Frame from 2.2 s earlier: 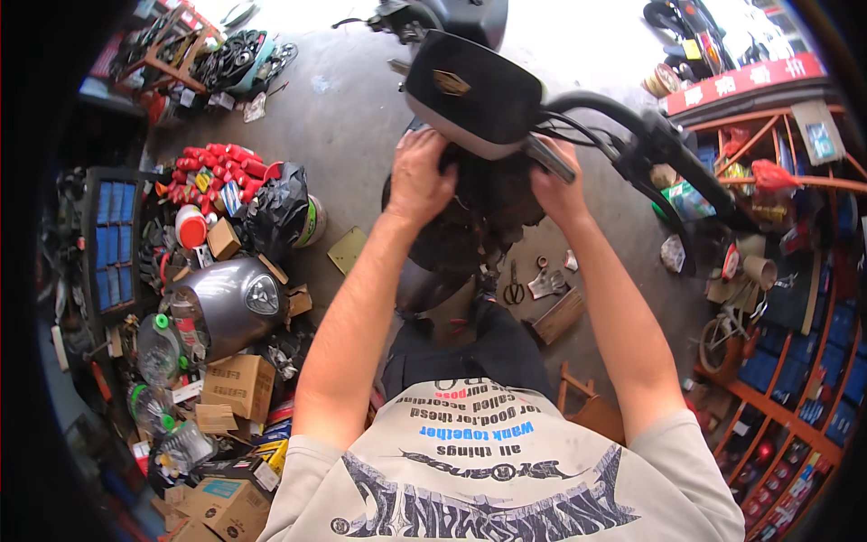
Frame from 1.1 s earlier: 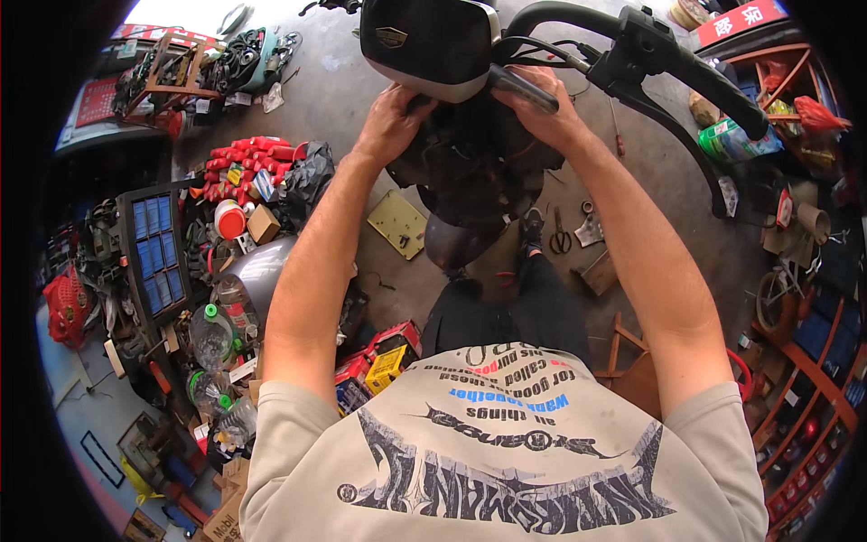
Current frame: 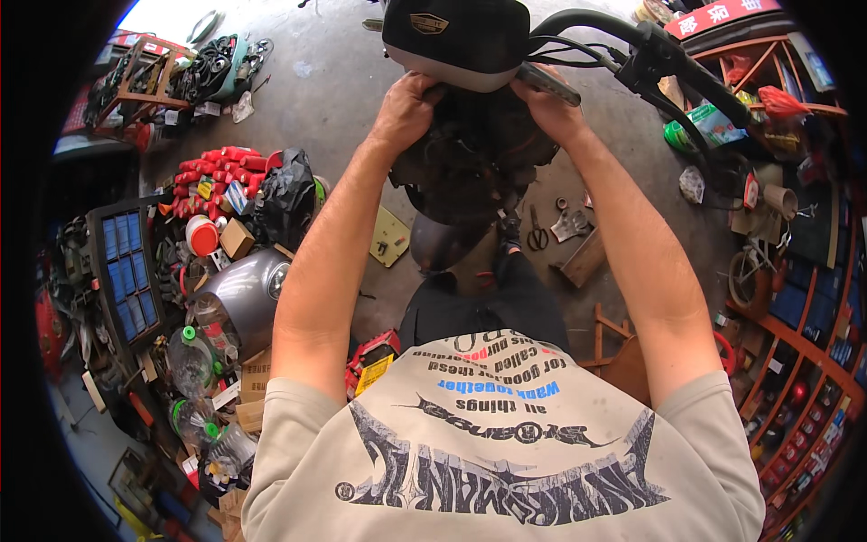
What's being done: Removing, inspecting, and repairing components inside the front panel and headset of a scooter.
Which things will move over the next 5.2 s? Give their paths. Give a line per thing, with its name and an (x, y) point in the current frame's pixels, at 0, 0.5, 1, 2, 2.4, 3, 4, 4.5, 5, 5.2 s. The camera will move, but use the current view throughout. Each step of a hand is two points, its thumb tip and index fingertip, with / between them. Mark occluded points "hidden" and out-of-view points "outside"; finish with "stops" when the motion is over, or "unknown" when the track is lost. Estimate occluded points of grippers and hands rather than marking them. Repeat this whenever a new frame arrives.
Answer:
long red-handled screwdriver: (590, 131) (590, 131) (590, 131) (590, 131) (590, 131) (588, 131) (628, 216) (598, 278) (562, 294) (524, 294)
left hand: (440, 92)/(449, 77) (440, 94)/(447, 77) (429, 95)/(438, 75) (500, 113)/(488, 80) (454, 99)/(438, 90) (409, 112)/(366, 85) (485, 101)/(485, 74) (420, 270)/(418, 255) (405, 367)/(403, 361) (412, 367)/(408, 360)
right hand: (511, 82)/(513, 71) (512, 84)/(514, 75) (530, 95)/(529, 81) (598, 239)/(595, 237) (580, 203)/(577, 203) (587, 156)/(585, 148) (604, 238)/(603, 238) (589, 288)/(590, 282) (567, 301)/(563, 295) (541, 298)/(536, 293)

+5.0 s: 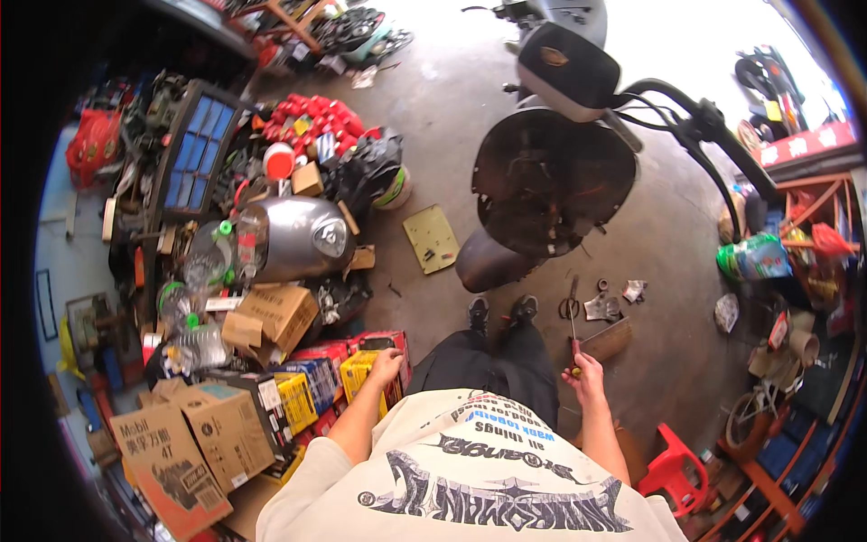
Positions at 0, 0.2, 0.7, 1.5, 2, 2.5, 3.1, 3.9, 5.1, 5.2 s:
long red-handled screwdriver: (574, 337) (542, 323) (471, 312) (460, 303) (451, 292) (445, 284) (445, 283) (457, 302) (552, 337) (584, 330)
left hand: (400, 359)/(401, 353) (407, 361)/(406, 355) (409, 332)/(409, 328) (429, 289)/(430, 288) (436, 275)/(433, 274) (435, 266)/(431, 267) (437, 248)/(432, 244) (438, 273)/(442, 273) (502, 282)/(508, 281) (536, 264)/(541, 262)
right hand: (575, 354)/(573, 350) (553, 341)/(550, 337) (501, 343)/(498, 341) (478, 327)/(483, 329) (469, 320)/(472, 322) (463, 314)/(465, 315) (462, 313)/(465, 315) (481, 332)/(485, 329) (544, 378)/(544, 365) (568, 383)/(572, 365)

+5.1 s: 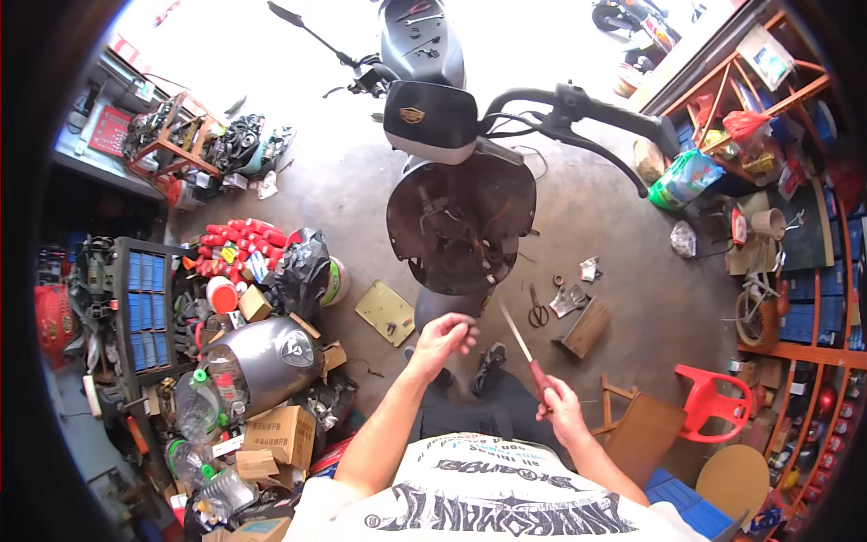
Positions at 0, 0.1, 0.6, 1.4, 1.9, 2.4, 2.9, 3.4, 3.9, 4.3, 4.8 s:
long red-handled screwdriver: (528, 356) (544, 337) (540, 329) (525, 325) (511, 276) (506, 261) (505, 258) (502, 259) (505, 260) (512, 259) (514, 257)
small dark screw: hidden hidden (491, 233) (493, 222) (487, 182) (486, 170) hidden hidden hidden hidden hidden
left hand: (463, 328)/(468, 325) (486, 300)/(489, 296) (477, 226)/(486, 230) (485, 215)/(492, 221) (483, 184)/(478, 180) (487, 187)/(476, 170) (485, 191)/(473, 164) (471, 181)/(464, 157) (465, 177)/(465, 152) stops
right hand: (541, 392)/(536, 381) (563, 387)/(559, 369) (572, 396)/(575, 368) (550, 388)/(548, 368) (530, 344)/(529, 324) (524, 324)/(523, 305) (523, 321)/(521, 304) (519, 322)/(519, 304) (538, 316)/(523, 305) (543, 317)/(532, 307) (542, 312)/(534, 301)

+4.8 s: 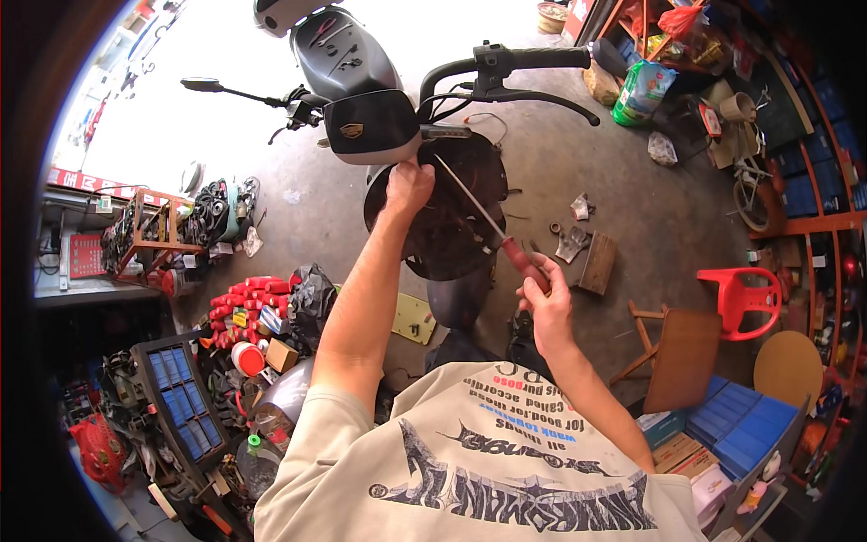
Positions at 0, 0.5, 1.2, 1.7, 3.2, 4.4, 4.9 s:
right hand: (538, 267)/(528, 259) (541, 271)/(529, 262) (547, 264)/(528, 259) (538, 274)/(524, 261) (523, 274)/(506, 270) (516, 272)/(512, 264) (515, 272)/(506, 267)

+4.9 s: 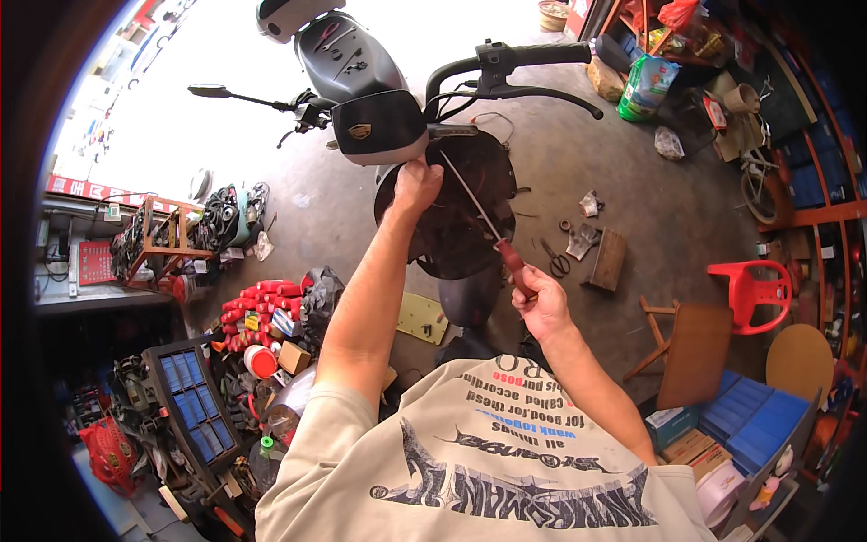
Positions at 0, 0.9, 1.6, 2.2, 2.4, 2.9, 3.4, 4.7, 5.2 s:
long red-handled screwdriver: (489, 225) (508, 259) (509, 280) (508, 282) (491, 262) (472, 241) stops
small dark screw: hidden hidden (433, 219) (439, 218) (431, 193) (422, 173) hidden hidden hidden
left hand: (431, 168)/(425, 145) (440, 233)/(438, 220) (428, 219)/(433, 215) (430, 214)/(438, 213) (424, 189)/(433, 189) (426, 173)/(422, 168) (409, 182)/(395, 163) (415, 173)/(410, 156) (414, 174)/(411, 156)
right hand: (526, 268)/(516, 263) (544, 311)/(545, 292) (555, 326)/(556, 302) (553, 322)/(546, 310) (535, 310)/(527, 297) (508, 290)/(501, 276) (495, 300)/(500, 284) (519, 288)/(506, 281) (523, 288)/(506, 279)

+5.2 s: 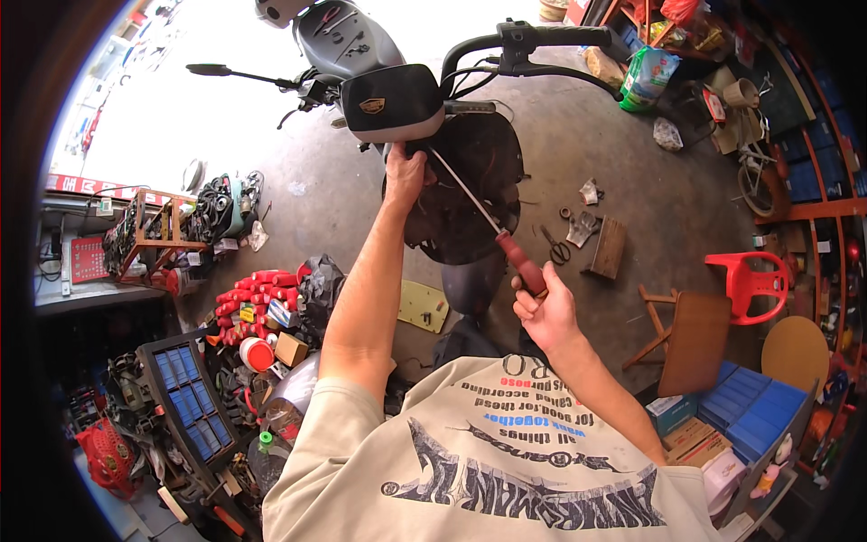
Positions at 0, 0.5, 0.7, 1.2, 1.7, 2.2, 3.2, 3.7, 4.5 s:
long red-handled screwdriver: (489, 220) (486, 221) (488, 222) (484, 222) (487, 220) (483, 222) (486, 220) (488, 220) (514, 253)
right hand: (539, 270)/(521, 261) (544, 265)/(525, 257) (543, 263)/(525, 257) (532, 267)/(518, 261) (540, 265)/(517, 261) (533, 267)/(514, 261) (520, 268)/(515, 259) (520, 265)/(518, 253) (552, 296)/(544, 286)

